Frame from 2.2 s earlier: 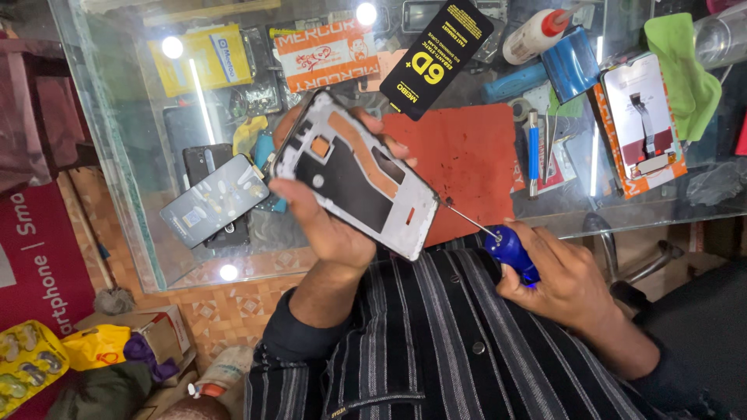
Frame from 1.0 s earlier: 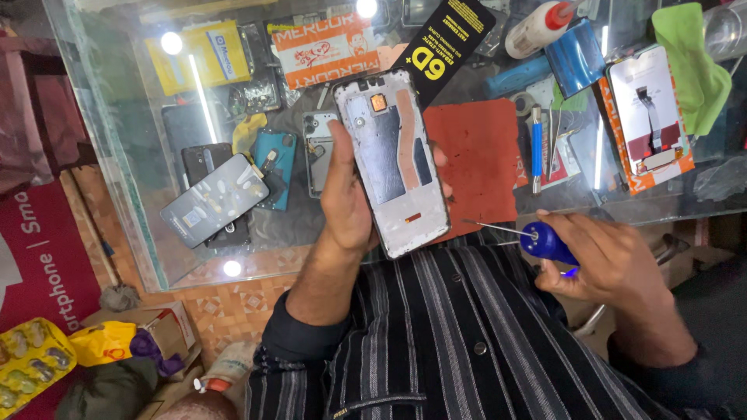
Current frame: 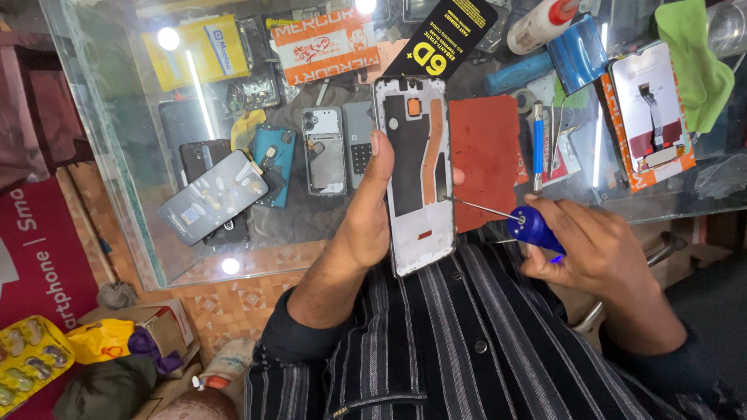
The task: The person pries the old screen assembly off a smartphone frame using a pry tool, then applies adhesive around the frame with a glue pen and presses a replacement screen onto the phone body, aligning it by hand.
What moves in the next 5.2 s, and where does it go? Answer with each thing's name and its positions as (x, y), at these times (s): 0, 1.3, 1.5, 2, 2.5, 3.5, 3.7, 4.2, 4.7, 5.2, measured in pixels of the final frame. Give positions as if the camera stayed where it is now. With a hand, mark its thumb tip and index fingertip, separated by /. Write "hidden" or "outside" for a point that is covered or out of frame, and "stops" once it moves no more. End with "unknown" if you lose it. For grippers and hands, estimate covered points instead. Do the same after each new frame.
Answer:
smartphone frame without screen: (416, 175) (419, 178) (419, 179) (418, 182) (420, 183) (437, 191) (436, 193) (439, 192) (435, 187) (453, 171)
blue electric glue remover tool: (537, 231) (510, 228) (509, 229) (505, 233) (506, 232) (506, 227) (504, 226) (509, 225) (565, 204) (590, 129)
left hand: (372, 139)/(447, 146) (453, 189)/(446, 134) (452, 195)/(449, 137) (449, 201)/(452, 144) (452, 204)/(452, 146) (467, 212)/(472, 160) (466, 214)/(472, 162) (468, 213)/(476, 161) (458, 201)/(460, 149) (453, 156)/(444, 132)
right hand: (528, 242)/(534, 197) (495, 234)/(512, 191) (494, 236)/(513, 191) (491, 238)/(510, 194) (492, 239)/(511, 196) (488, 232)/(510, 190) (488, 232)/(507, 189) (496, 232)/(516, 187) (550, 205)/(570, 163) (574, 131)/(616, 105)

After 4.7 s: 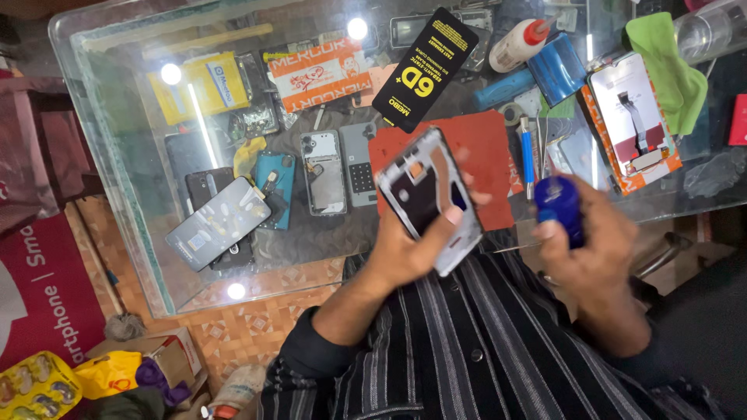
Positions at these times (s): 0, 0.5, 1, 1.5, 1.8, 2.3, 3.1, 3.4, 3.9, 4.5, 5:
smartphone frame without screen: (430, 201) (448, 184) stops
blue electric glue remover tool: (559, 210) (579, 137) (569, 124) (578, 136) (578, 136) (579, 129) (594, 131) stops
red and white glue tube: hidden hidden hidden hidden hidden hidden hidden (563, 187) (606, 258) (503, 236) (484, 250)
left hand: (454, 213)/(453, 163) (448, 170)/(438, 148) (431, 168)/(410, 138) (413, 161)/(400, 140) (409, 160)/(397, 140) (347, 176)/(337, 159) (379, 200)/(370, 185) (391, 210)/(382, 194) (484, 288)/(484, 240) (427, 242)/(429, 229) (409, 230)/(408, 234)
right hand: (544, 212)/(559, 170) (563, 139)/(601, 113) (549, 129)/(587, 99) (705, 117)/(723, 105) (662, 116)/(670, 138) (568, 147)/(593, 120) (521, 150)/(557, 116) (542, 174)/(554, 152) (641, 271)/(619, 245) (535, 244)/(509, 218) (501, 268)/(491, 240)

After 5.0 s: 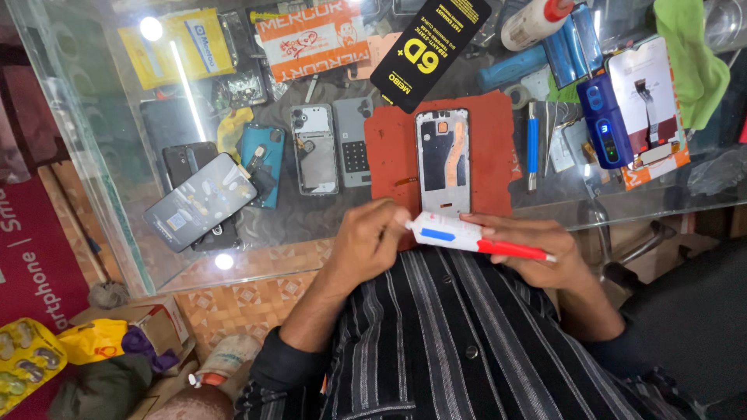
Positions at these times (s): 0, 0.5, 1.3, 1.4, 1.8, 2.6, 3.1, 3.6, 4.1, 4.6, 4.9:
smartphone frame without screen: (444, 165) (444, 165) (444, 165) (444, 165) (444, 165) (444, 165) (411, 176) stops
red and white glue tube: (479, 239) (540, 164) (508, 152) (507, 153) (501, 155) (508, 155) (498, 148) (492, 156) (471, 158) stops
left hand: (402, 215)/(401, 220) (354, 145)/(328, 116) (432, 113)/(432, 107) (433, 118)/(432, 108) (426, 116)/(427, 109) (431, 119)/(393, 98) (414, 142)/(402, 118) (409, 136)/(405, 127) stops
right hand: (494, 258)/(487, 230) (549, 181)/(548, 142) (521, 165)/(506, 139) (520, 166)/(504, 139) (516, 167)/(498, 141) (531, 169)/(502, 139) (517, 163)/(497, 132) (491, 173)/(502, 140) (470, 175)/(483, 144) stops

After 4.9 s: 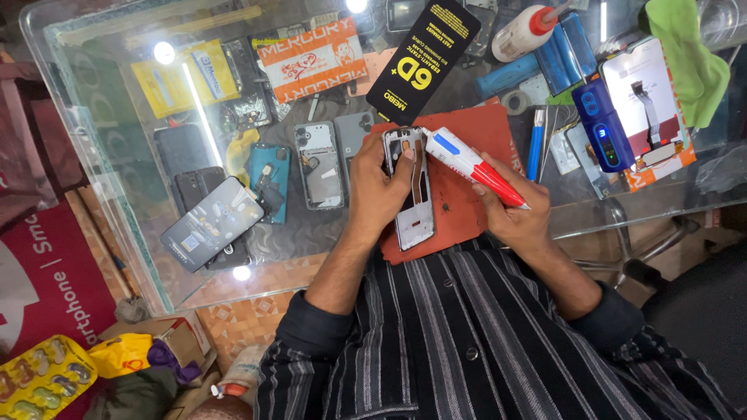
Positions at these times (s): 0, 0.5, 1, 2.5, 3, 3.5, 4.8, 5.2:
red and white glue tube: (476, 168) (477, 167) (478, 168) (474, 182) (474, 190) (473, 198) (476, 222) (477, 230)
left hand: (407, 151)/(408, 136) (408, 151)/(409, 136) (409, 150)/(409, 137) (402, 139)/(413, 116) (403, 137)/(412, 114) stops
right hand: (475, 184)/(486, 153) (476, 183)/(487, 153) (479, 184)/(488, 154) (481, 198)/(483, 167) (485, 206)/(485, 177) (481, 211)/(483, 184) (486, 235)/(487, 208) (488, 241)/(489, 215)

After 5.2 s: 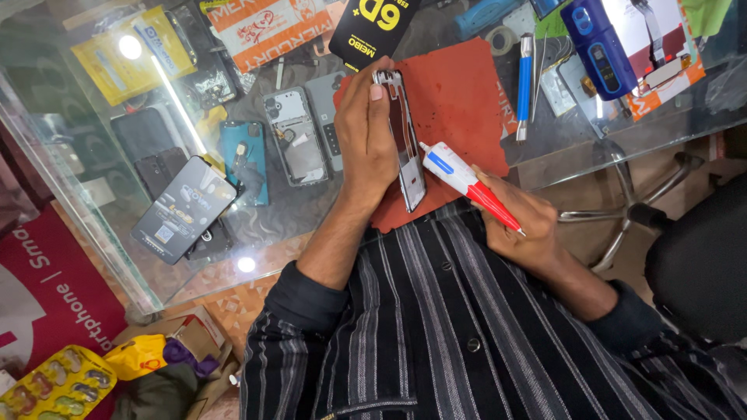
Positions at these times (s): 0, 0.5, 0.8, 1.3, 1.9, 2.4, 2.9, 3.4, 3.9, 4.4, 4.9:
smartphone frame without screen: (402, 140) (401, 140) (402, 140) (401, 140) (401, 139) (401, 139) (371, 142) (331, 109) (374, 139) (386, 141) (393, 144)
red and white glue tube: (470, 187) (473, 195) (476, 201) (477, 208) (482, 215) (486, 222) (472, 214) (467, 172) (484, 163) (479, 148) (482, 149)
left hand: (376, 87)/(386, 63) (375, 87)/(387, 63) (374, 86)/(386, 63) (374, 87)/(386, 63) (374, 85)/(386, 62) (374, 84)/(386, 60) (364, 92)/(362, 85) (305, 108)/(294, 91) (374, 167)/(355, 142) (390, 171)/(373, 153) (399, 176)/(376, 148)
right hand: (484, 198)/(481, 169) (483, 205)/(484, 178) (483, 209)/(485, 184) (484, 215)/(486, 193) (492, 222)/(488, 199) (496, 228)/(492, 207) (479, 234)/(485, 207) (467, 190)/(476, 159) (486, 181)/(497, 145) (479, 166)/(491, 130) (481, 168)/(495, 132)

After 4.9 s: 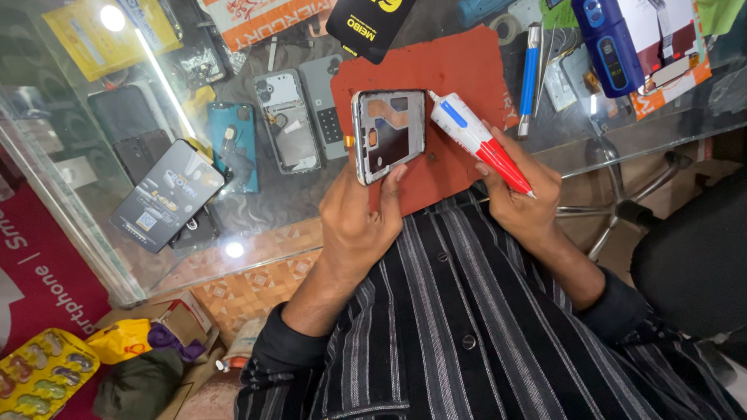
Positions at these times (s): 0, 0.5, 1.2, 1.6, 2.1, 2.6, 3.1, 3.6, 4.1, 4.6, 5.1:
smartphone frame without screen: (390, 134) (392, 134) (396, 133) (396, 133) (395, 133) (397, 132) (398, 133) (398, 133) (391, 131) (360, 122) (391, 155)
red and white glue tube: (481, 142) (480, 143) (481, 147) (479, 151) (481, 160) (482, 168) (484, 176) (486, 182) (491, 186) (511, 114) (493, 113)
left hand: (395, 168)/(372, 138) (398, 167)/(369, 134) (404, 168)/(379, 132) (405, 168)/(381, 136) (405, 168)/(380, 133) (405, 168)/(382, 137) (407, 168)/(381, 136) (406, 169)/(383, 137) (400, 165)/(379, 139) (353, 157)/(343, 139) (382, 201)/(367, 190)
right hand: (479, 162)/(495, 126) (477, 161)/(493, 126) (481, 164)/(495, 130) (482, 165)/(493, 136) (484, 171)/(491, 144) (484, 178)/(491, 149) (488, 185)/(493, 159) (487, 193)/(494, 164) (495, 199)/(500, 172) (495, 150)/(486, 113) (470, 148)/(484, 139)

